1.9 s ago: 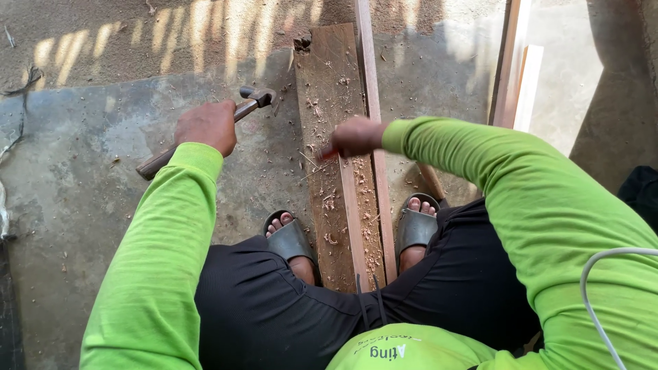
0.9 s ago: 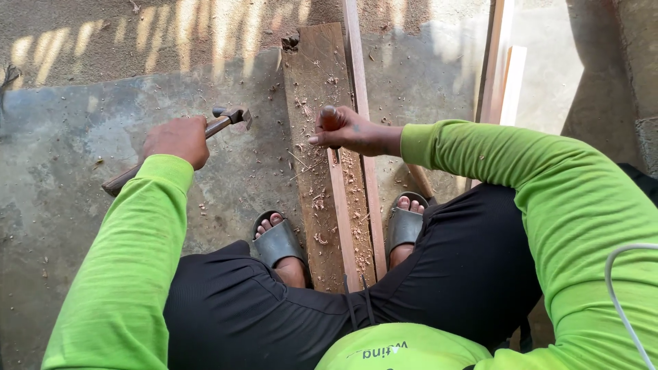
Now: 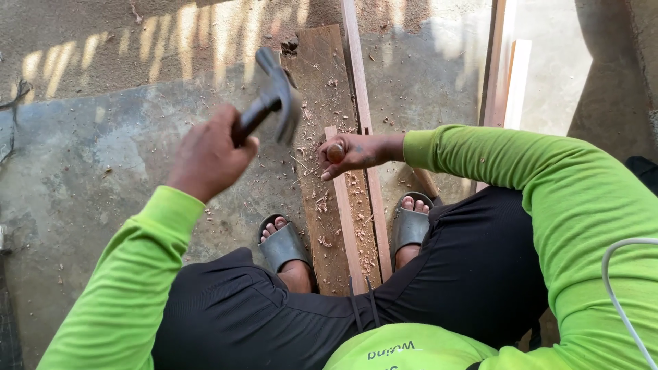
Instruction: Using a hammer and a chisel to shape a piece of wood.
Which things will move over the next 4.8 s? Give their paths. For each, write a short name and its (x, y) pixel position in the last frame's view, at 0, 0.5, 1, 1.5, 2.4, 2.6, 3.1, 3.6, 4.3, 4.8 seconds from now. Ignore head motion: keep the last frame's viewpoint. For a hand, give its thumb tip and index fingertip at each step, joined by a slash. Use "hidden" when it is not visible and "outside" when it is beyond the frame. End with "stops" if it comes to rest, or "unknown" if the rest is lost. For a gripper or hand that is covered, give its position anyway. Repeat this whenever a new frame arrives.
claw hammer with dark wooden handle: (250, 119) (303, 172) (304, 158) (282, 126) (284, 140) (283, 141) (283, 143) (293, 146) (308, 152) (288, 136)
chisel with red-orange handle: (335, 154) (338, 161) (340, 167) (334, 136) (336, 156) (339, 150) (339, 151) (340, 157) (341, 148) (342, 142)
left hand: (250, 142)/(235, 136) (290, 177)/(283, 170) (288, 166)/(285, 158) (274, 143)/(263, 138) (272, 155)/(266, 147) (270, 155)/(264, 148) (271, 158)/(265, 149) (281, 157)/(276, 148) (291, 161)/(289, 152) (279, 150)/(272, 142)
right hand: (324, 179)/(334, 171) (332, 187)/(324, 176) (331, 182)/(333, 171) (326, 161)/(327, 151) (327, 178)/(327, 167) (329, 173)/(327, 160) (329, 174)/(329, 161) (328, 174)/(331, 165) (330, 176)/(327, 164) (332, 162)/(330, 155)

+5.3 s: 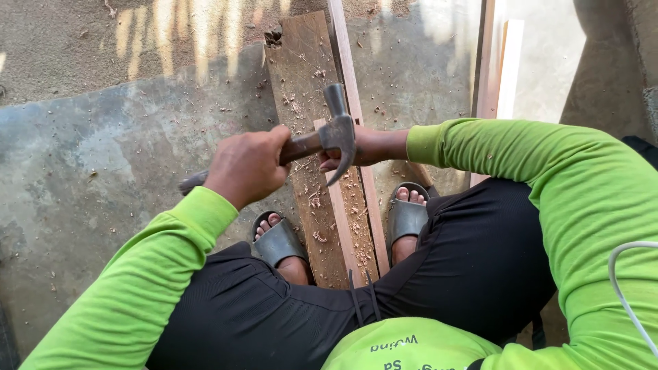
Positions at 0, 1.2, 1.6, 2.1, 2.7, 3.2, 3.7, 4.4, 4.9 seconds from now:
claw hammer with dark wooden handle: (295, 148) (279, 110) (284, 102) (295, 74) (285, 51) (294, 47) (299, 36) (278, 41) (264, 60)
chisel with red-orange handle: hidden (325, 125) (330, 123) (329, 100) (335, 85) (334, 88) (328, 84) (327, 81) (328, 86)
left hand: (284, 158)/(278, 150) (274, 129)/(265, 122) (280, 125)/(273, 116) (290, 99)/(281, 95) (280, 73)/(275, 64) (276, 58)/(283, 57) (287, 49)/(289, 52) (263, 52)/(266, 51) (247, 75)/(248, 69)
right hand: (324, 172)/(322, 160) (307, 144)/(320, 135) (320, 120)/(316, 112) (317, 77)/(320, 74) (324, 71)/(323, 76) (315, 71)/(322, 77) (311, 74)/(318, 79) (313, 60)/(318, 67) (308, 69)/(315, 72)

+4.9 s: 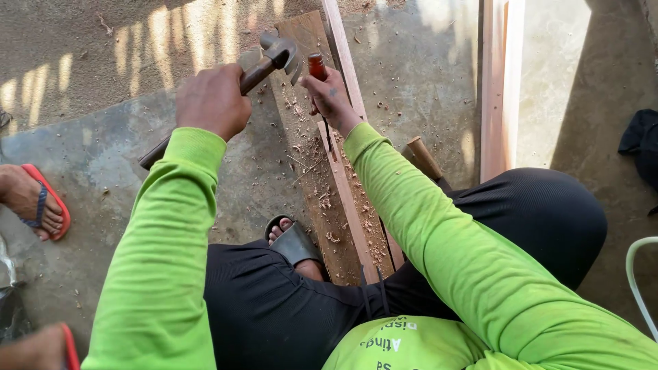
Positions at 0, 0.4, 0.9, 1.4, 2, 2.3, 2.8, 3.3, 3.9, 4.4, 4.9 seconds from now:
claw hammer with dark wooden handle: (253, 78) (252, 90) (282, 66) (280, 63) (279, 51) (282, 54) (281, 66) (260, 60) (271, 64) (281, 55) (280, 67)
left hand: (237, 95)/(238, 88) (240, 109)/(239, 101) (261, 75)/(266, 69) (261, 73)/(263, 67) (260, 60)/(262, 61) (264, 65)/(265, 61) (262, 74)/(264, 75) (245, 78)/(249, 71) (257, 82)/(256, 77) (263, 66)/(265, 67) (259, 73)/(258, 73)
right hand: (300, 80)/(308, 81) (303, 79)/(310, 82) (301, 81)/(307, 87) (300, 85)/(308, 90) (298, 88)/(308, 93) (296, 90)/(306, 96) (300, 93)/(309, 100) (303, 63)/(308, 73) (306, 79)/(312, 84) (299, 84)/(309, 89) (301, 86)/(310, 90)

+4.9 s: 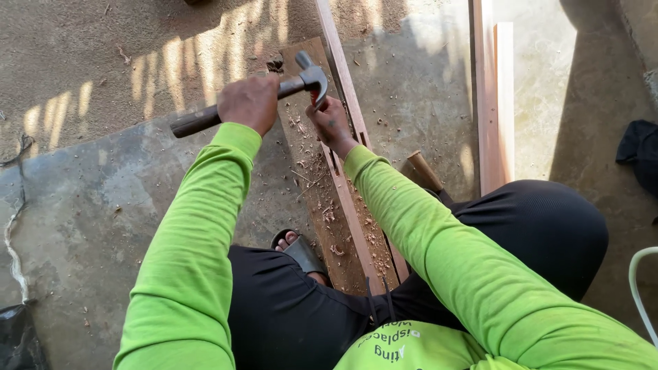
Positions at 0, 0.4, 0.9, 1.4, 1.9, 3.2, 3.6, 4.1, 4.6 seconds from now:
claw hammer with dark wooden handle: (286, 88) (275, 69) (285, 86) (266, 77) (270, 84) (264, 88) (281, 101) (263, 84) (275, 87)
chisel with red-orange handle: (323, 117) (317, 116) (321, 115) (325, 101) (315, 113) (315, 122) (320, 121) (322, 106) (320, 117)
left hand: (267, 94)/(265, 94) (261, 85)/(260, 83) (261, 95)/(264, 97) (250, 91)/(252, 91) (250, 101)/(252, 95) (249, 100)/(250, 101) (259, 108)/(260, 107) (247, 97)/(252, 95) (255, 101)/(259, 97)
right hand: (305, 106)/(314, 110) (303, 107)/(310, 112) (304, 105)/(310, 110) (306, 92)/(312, 96) (296, 105)/(305, 110) (300, 114)/(309, 118) (298, 113)/(309, 117) (305, 93)/(309, 100) (303, 110)/(314, 117)

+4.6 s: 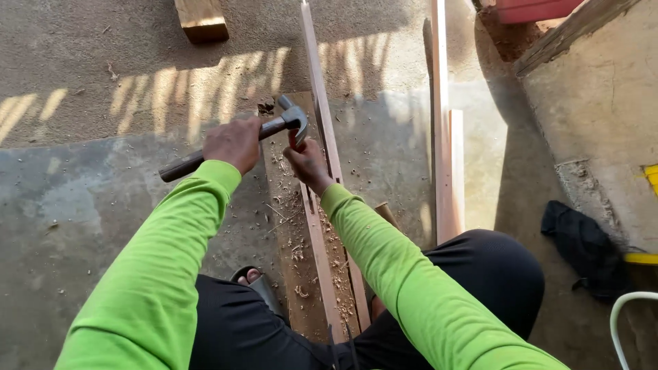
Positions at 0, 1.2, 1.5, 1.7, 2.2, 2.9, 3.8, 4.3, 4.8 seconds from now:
left hand: (249, 137)/(253, 135) (250, 133)/(252, 135) (256, 137)/(258, 138) (257, 135)/(255, 135) (251, 135)/(252, 135) (249, 127)/(250, 128) (245, 137)/(245, 134) (248, 139)/(252, 136) (244, 149)/(248, 145)

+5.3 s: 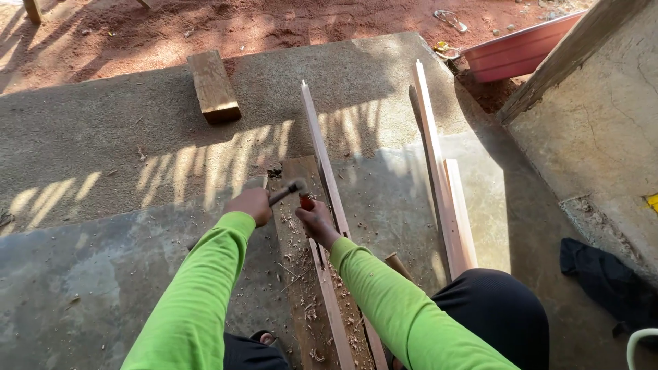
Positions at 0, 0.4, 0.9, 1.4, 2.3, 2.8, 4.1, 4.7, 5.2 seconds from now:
claw hammer with dark wooden handle: (276, 196) (273, 197) (259, 197) (288, 179) (268, 188) (281, 182) (274, 180) (273, 176) (264, 189)
chisel with red-orange handle: (311, 216) (311, 214) (321, 207) (325, 208) (321, 202) (319, 204) (315, 203) (325, 191) (310, 199)
left hand: (261, 208)/(266, 207) (260, 210)/(265, 208) (245, 208)/(249, 204) (279, 191)/(284, 184) (254, 199)/(259, 197) (271, 192)/(274, 188) (260, 186)/(268, 181) (264, 187)/(264, 186) (253, 201)/(255, 198)
right hand: (295, 208)/(300, 213) (295, 207)/(300, 213) (309, 196)/(312, 201) (311, 196)/(316, 201) (310, 187)/(313, 192) (305, 196)/(310, 201) (303, 192)/(306, 198) (315, 177)/(318, 184) (297, 188)/(302, 194)

